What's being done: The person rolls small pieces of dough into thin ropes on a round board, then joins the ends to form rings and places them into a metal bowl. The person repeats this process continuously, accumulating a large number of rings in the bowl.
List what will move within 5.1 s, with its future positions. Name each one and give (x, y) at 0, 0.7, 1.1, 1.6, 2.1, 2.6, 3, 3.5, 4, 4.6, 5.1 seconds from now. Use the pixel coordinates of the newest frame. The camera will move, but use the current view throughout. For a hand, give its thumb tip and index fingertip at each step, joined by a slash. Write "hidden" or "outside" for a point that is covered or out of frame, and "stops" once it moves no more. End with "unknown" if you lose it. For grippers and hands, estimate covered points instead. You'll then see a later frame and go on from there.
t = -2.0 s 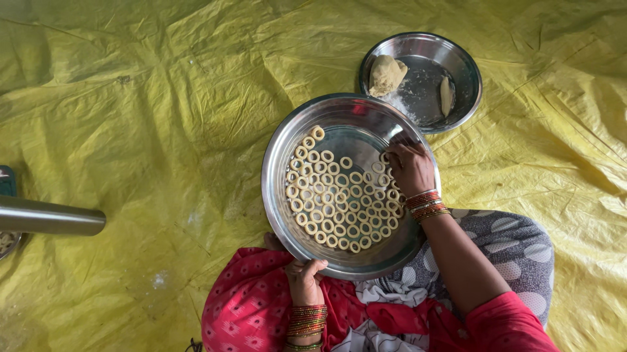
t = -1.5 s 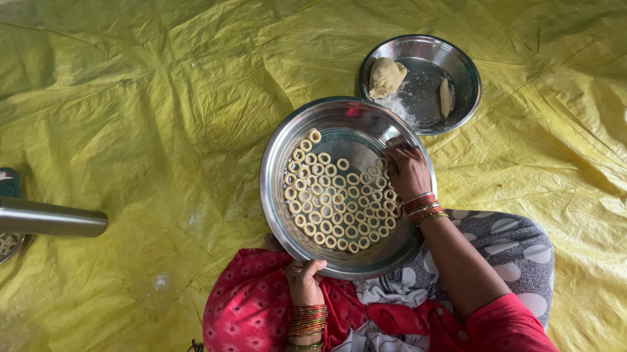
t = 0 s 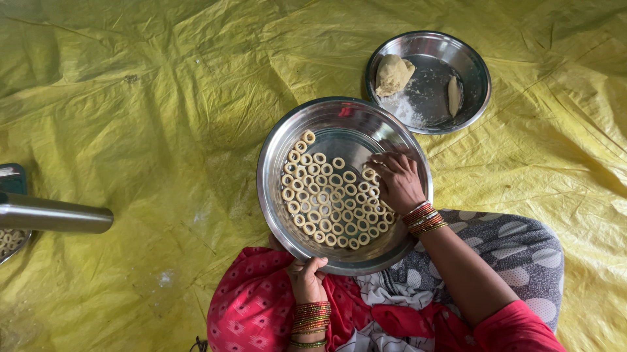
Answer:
large steel bowl of dough rings: (344, 186) (346, 185) (335, 174) (422, 155) (574, 164) (548, 179) (543, 177) stops
rope of dough: hidden hidden hidden hidden (389, 136) (389, 136) (389, 136) (389, 136) (389, 136) (375, 132) (374, 149)
left hand: (320, 259)/(313, 258) (319, 258)/(308, 256) (313, 255)/(310, 251) (333, 255)/(333, 239) (348, 266)/(345, 259) (361, 269)/(349, 267) (359, 271)/(354, 258) (363, 287)/(359, 291) (354, 250)/(348, 251) (306, 211)/(305, 209) (370, 214)/(371, 213)
right hand: (381, 179)/(368, 166) (379, 183)/(362, 168) (418, 155)/(417, 156) (518, 171)/(517, 181) (619, 214)/(615, 216) (582, 234)/(582, 232) (602, 234)/(606, 221) (616, 251)/(612, 240) outside (381, 150)/(383, 134) (384, 155)/(382, 148)

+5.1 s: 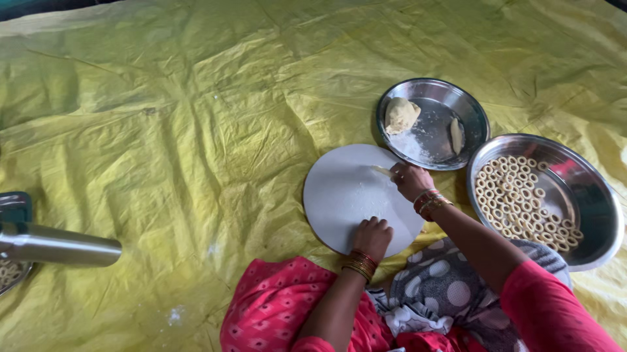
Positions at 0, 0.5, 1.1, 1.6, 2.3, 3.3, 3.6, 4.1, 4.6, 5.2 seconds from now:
rope of dough: (387, 173) (364, 209) (363, 213) (367, 201) (371, 186) (358, 214) (369, 191) (349, 217) (362, 186) (365, 187)
left hand: (385, 235)/(385, 235) (352, 220)/(338, 187) (300, 201)/(295, 186) (310, 201)/(297, 185) (307, 204)/(298, 189) (303, 194)/(292, 178) stops
right hand: (396, 178)/(394, 172) (380, 215)/(369, 204) (363, 222)/(363, 194) (347, 164)/(374, 142) (329, 169)/(358, 148) (315, 227)/(340, 198) (323, 172)/(350, 149) (323, 235)/(344, 203) (361, 173)/(388, 152) (366, 171)/(396, 153)

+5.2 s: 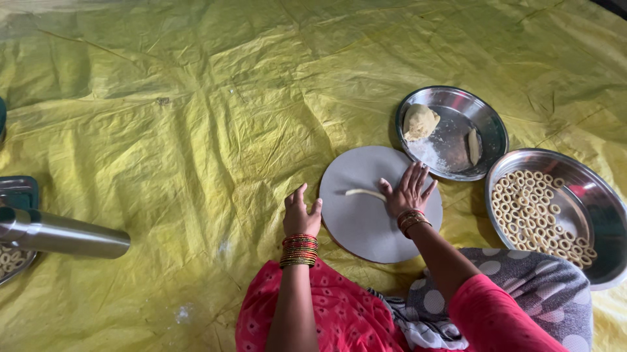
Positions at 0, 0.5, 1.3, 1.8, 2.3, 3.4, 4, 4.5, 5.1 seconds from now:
rope of dough: (377, 195) (364, 221) (376, 193) (374, 205) (353, 234) (375, 204) (375, 204) (376, 212) (377, 221)
short rope of dough: hidden hidden hidden hidden (380, 213) (398, 169) (411, 182) (403, 179) (403, 179)
left hand: (320, 200)/(303, 183) (321, 202)/(303, 185) (342, 210)/(337, 185) (366, 214)/(368, 207) (365, 224)/(364, 224) (342, 208)/(330, 193) (337, 205)/(331, 195) (326, 195)/(314, 181) (327, 194)/(310, 180)
right hand: (381, 179)/(413, 162) (366, 202)/(396, 181) (391, 195)/(392, 192) (385, 207)/(379, 209) (375, 214)/(377, 211) (401, 177)/(401, 170) (363, 166)/(381, 133) (341, 215)/(357, 182) (335, 223)/(355, 190)

